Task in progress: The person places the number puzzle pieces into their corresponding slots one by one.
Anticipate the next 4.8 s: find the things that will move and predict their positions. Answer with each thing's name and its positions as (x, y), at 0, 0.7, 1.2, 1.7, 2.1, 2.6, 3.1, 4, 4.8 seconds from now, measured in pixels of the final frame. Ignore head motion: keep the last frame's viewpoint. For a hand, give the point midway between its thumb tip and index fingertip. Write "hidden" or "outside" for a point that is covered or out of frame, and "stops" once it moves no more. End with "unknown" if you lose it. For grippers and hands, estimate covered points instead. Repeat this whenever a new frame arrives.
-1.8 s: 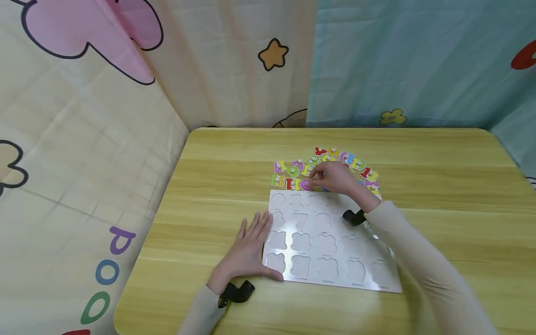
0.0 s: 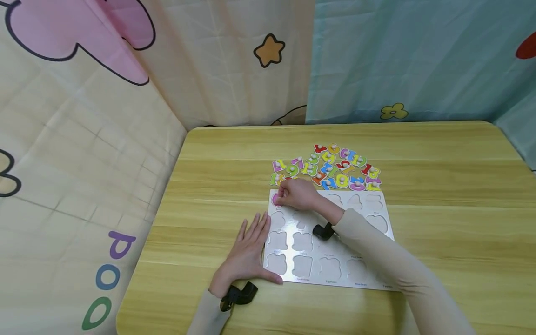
orange-red number 1 puzzle piece: (318, 179) (318, 179) (318, 179) (318, 179) (318, 179) (317, 181) (310, 186) (295, 201) (295, 200)
right hand: (276, 201) (276, 202) (278, 203) (309, 179) (314, 172) (317, 179) (310, 183) (292, 202) (292, 202)

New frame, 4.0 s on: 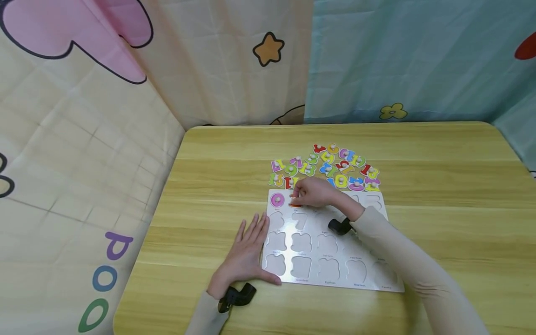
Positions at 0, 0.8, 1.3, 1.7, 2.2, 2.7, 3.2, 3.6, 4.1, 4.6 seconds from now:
blue number 2 puzzle piece: (330, 181) (330, 181) (330, 181) (330, 181) (328, 183) (327, 184) (323, 183) (315, 197) stops
right hand: (292, 202) (292, 202) (303, 199) (334, 175) (328, 185) (327, 186) (324, 185) (316, 199) stops

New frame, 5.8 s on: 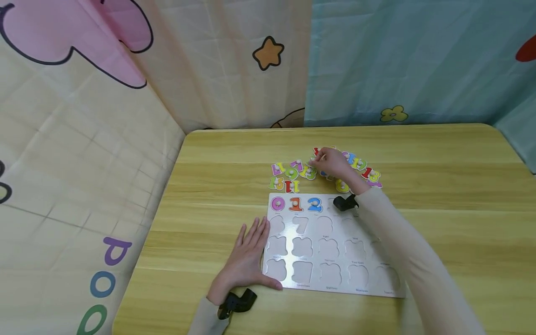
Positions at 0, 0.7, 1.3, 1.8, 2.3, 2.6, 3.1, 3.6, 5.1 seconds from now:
green number 3 puzzle piece: (312, 163) (312, 163) (312, 164) (327, 180) (336, 203) stops
right hand: (312, 164) (313, 161) (313, 162) (329, 178) (337, 200) (336, 206) (334, 206) (334, 206) (326, 165)

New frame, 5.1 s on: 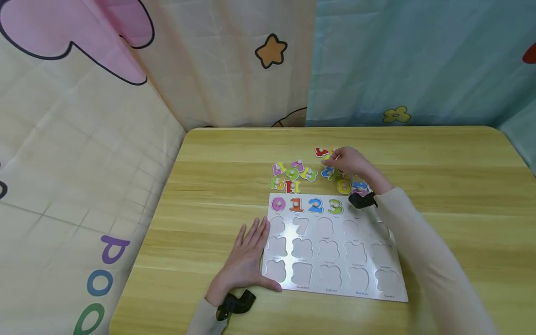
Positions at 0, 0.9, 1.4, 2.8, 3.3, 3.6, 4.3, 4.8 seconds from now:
red number 4 puzzle piece: (322, 153) (319, 156) (321, 161) (356, 208) stops
right hand: (327, 166) (318, 155) (319, 159) (354, 211) (354, 211) (354, 211) (354, 211) (344, 179)

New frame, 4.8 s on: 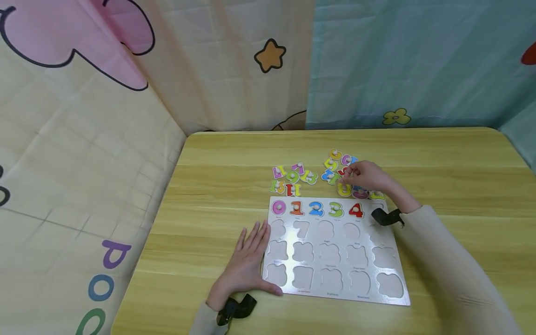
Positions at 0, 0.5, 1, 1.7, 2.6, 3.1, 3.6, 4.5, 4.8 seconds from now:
yellow number 5 puzzle piece: (331, 164) (331, 164) (328, 163) (368, 192) (376, 210) stops
right hand: (344, 182) (331, 164) (329, 163) (369, 193) (377, 213) (377, 213) (373, 206) (334, 153) (333, 155)

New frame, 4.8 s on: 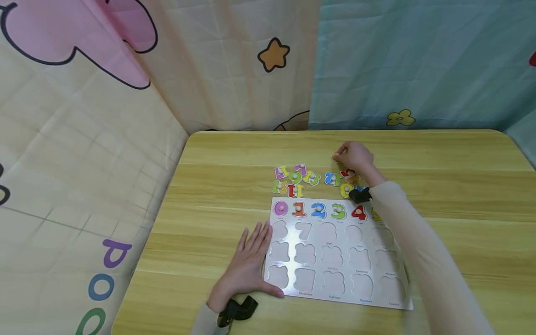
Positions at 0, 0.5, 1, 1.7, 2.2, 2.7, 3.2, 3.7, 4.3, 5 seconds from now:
orange number 6 puzzle piece: (337, 157) (314, 179) (284, 232) (278, 229) stops
right hand: (336, 156) (313, 177) (282, 233) (276, 231) (275, 230) (274, 231) (275, 230) (277, 225) (299, 165) (302, 167)

